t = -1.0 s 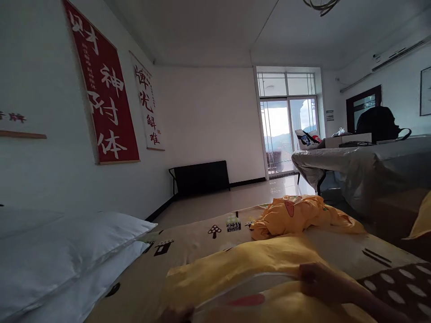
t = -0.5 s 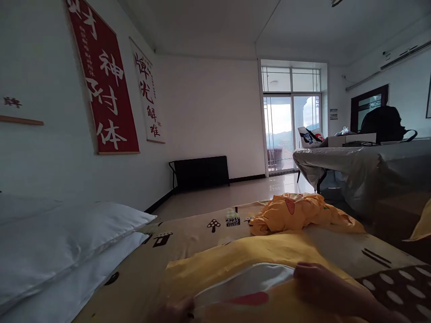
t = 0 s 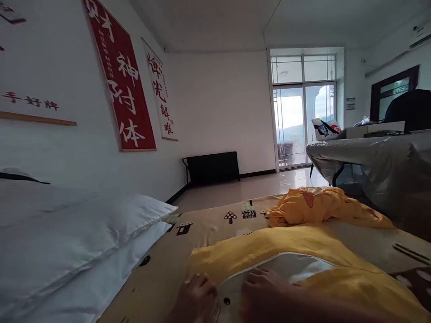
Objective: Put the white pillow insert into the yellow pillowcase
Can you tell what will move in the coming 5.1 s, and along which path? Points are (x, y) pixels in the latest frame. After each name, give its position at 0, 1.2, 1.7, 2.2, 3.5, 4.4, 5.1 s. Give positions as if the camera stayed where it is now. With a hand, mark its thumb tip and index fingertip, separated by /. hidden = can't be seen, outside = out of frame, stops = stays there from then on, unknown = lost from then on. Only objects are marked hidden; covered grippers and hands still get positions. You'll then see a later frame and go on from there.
yellow pillowcase with white insert: (290, 274) (272, 286) (273, 286) (272, 288) (270, 282) (267, 284) (265, 285)
left hand: (207, 305)/(214, 300) (208, 310)/(213, 315) unknown

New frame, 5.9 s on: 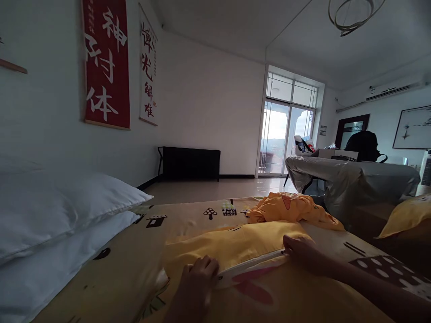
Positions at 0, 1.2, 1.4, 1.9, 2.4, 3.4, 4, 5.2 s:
yellow pillowcase with white insert: (249, 271) (268, 243) (269, 247) (264, 248) stops
right hand: (290, 248)/(290, 254) (291, 257)/(287, 260) (302, 257)/(295, 258) (312, 255)/(305, 252) (317, 245)/(316, 246) (312, 254)/(315, 259) (310, 259)/(308, 262) (321, 251)/(324, 256)

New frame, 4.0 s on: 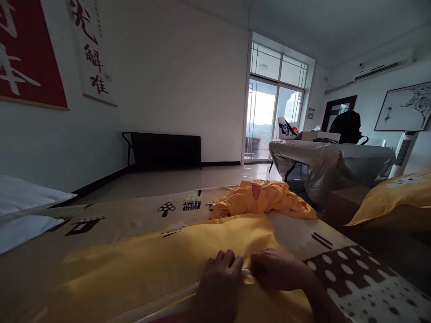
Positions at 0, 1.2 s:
right hand: (260, 275)/(258, 278) (278, 260)/(280, 266)

